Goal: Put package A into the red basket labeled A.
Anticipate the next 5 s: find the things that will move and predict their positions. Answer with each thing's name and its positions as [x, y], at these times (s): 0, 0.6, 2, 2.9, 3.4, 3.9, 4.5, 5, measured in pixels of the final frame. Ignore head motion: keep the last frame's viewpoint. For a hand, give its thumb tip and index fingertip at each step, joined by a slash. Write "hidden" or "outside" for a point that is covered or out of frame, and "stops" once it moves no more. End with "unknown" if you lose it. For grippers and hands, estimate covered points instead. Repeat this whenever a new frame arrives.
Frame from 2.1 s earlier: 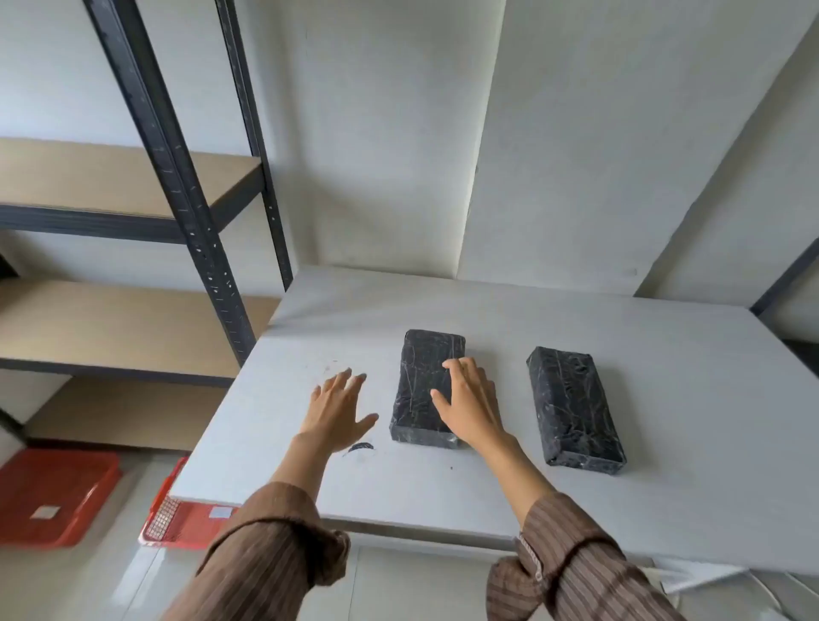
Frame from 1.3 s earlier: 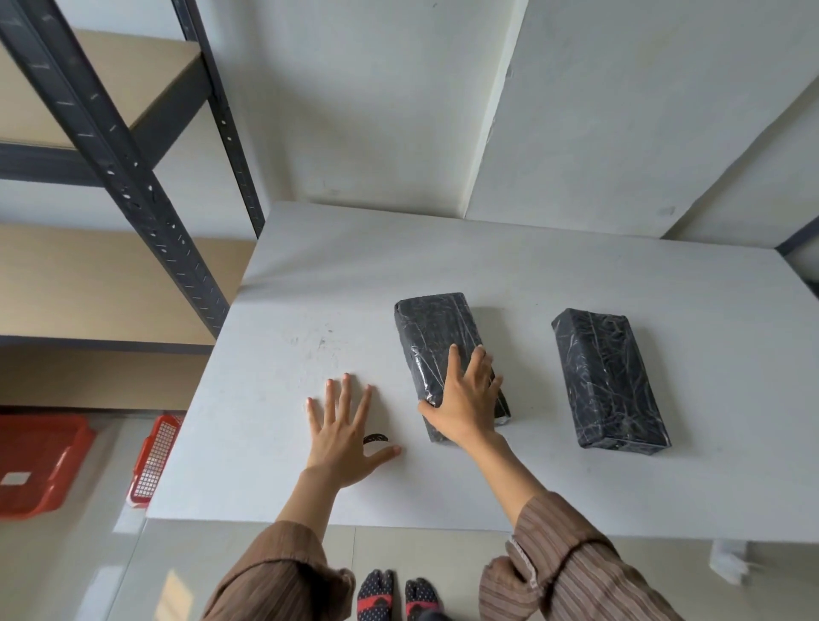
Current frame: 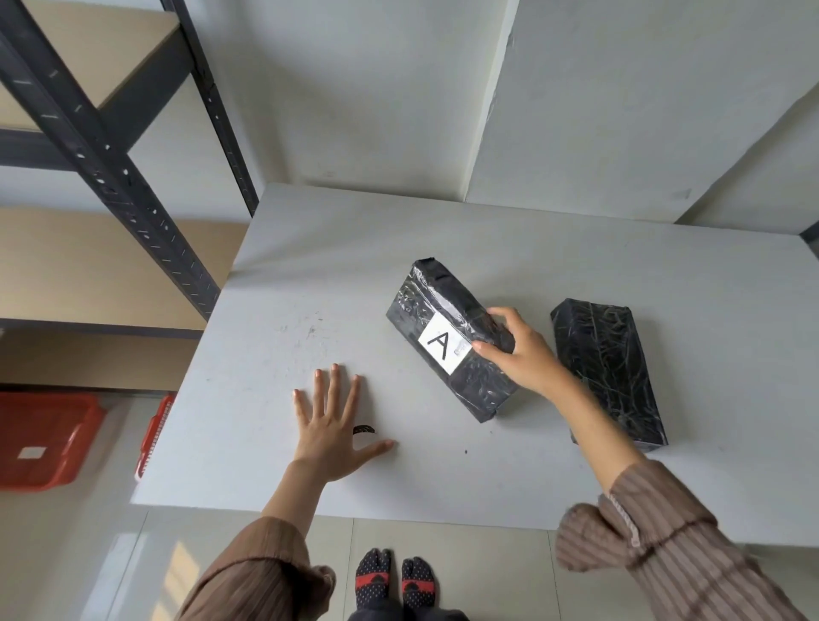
black wrapped package labeled A: [453, 338] [435, 334] [428, 323] [404, 415] outside outside outside outside
left hand: [394, 442]/[357, 373] [393, 441]/[353, 373] [392, 441]/[354, 373] [332, 522]/[300, 467] outside outside outside outside
right hand: [474, 345]/[482, 317] [474, 325]/[498, 320] [462, 336]/[484, 313] [464, 445]/[494, 376] outside/[305, 560] outside outside outside

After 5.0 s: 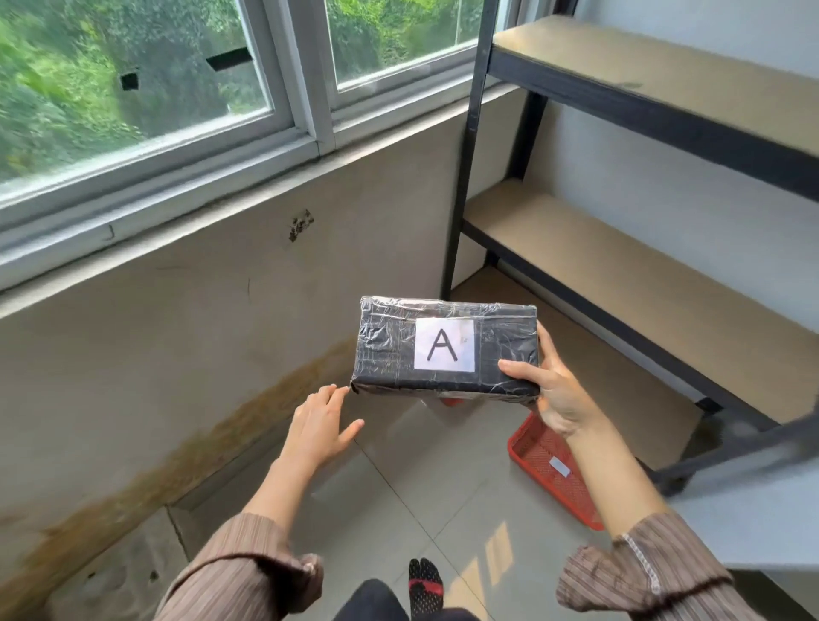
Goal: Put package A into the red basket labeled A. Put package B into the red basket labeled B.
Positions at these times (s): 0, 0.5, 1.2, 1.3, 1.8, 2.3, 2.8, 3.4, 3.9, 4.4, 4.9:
black wrapped package labeled A: [445, 347] [416, 245] [413, 299] [414, 309] [427, 343] [430, 345] [430, 343] [433, 329] [433, 329] [433, 329] hidden
left hand: [361, 412]/[345, 380] [370, 330]/[370, 299] [385, 347]/[391, 326] [390, 351]/[396, 330] [404, 367]/[411, 353] [404, 368]/[409, 357] [404, 371]/[407, 359] [411, 355]/[413, 343] [434, 300]/[443, 287] [479, 297]/[495, 290] [665, 476]/[703, 470]
right hand: [496, 369]/[513, 316] [467, 316]/[499, 288] [444, 345]/[477, 339] [445, 350]/[478, 343] [450, 363]/[475, 362] [453, 360]/[469, 362] [457, 357]/[472, 363] [457, 356]/[468, 358] [478, 325]/[486, 323] [516, 350]/[524, 350] [701, 600]/[719, 611]

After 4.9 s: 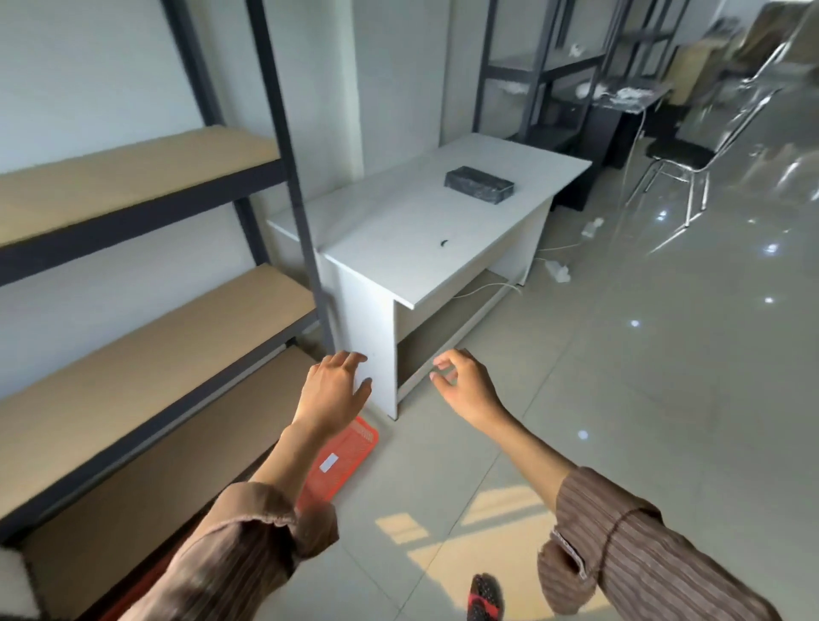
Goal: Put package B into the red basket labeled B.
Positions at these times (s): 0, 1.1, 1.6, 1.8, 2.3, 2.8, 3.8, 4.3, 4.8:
black wrapped package labeled B: [479, 184] [479, 184] [479, 184] [479, 184] [479, 184] [476, 189] [477, 178] [471, 185] [460, 199]
left hand: [368, 378]/[362, 355] [515, 243]/[506, 230] [499, 217]/[488, 207] [493, 216]/[480, 208] [499, 217]/[476, 211] [503, 211]/[477, 208] [499, 219]/[477, 209] stops
right hand: [434, 378]/[437, 371] [550, 236]/[550, 230] [525, 200]/[523, 196] [514, 195]/[511, 191] [488, 193]/[485, 177] [486, 203]/[476, 183] [491, 177]/[482, 170] [486, 176]/[478, 174] [476, 183]/[475, 184]

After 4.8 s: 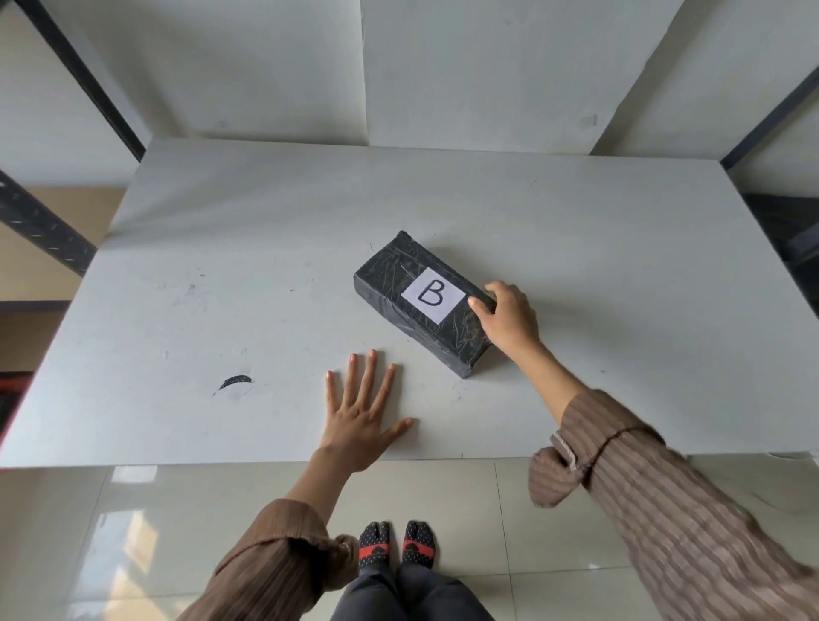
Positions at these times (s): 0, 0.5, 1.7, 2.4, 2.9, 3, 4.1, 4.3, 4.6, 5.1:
black wrapped package labeled B: [429, 302] [432, 296] [433, 292] [368, 356] [229, 548] [164, 611] outside outside outside outside
left hand: [410, 417]/[390, 362] [410, 417]/[390, 361] [396, 424]/[385, 367] [305, 496]/[291, 447] outside outside outside outside outside outside
right hand: [473, 301]/[487, 296] [461, 323]/[501, 329] [463, 318]/[495, 287] [426, 395]/[446, 338] [311, 582]/[309, 508] outside/[253, 553] outside outside outside outside

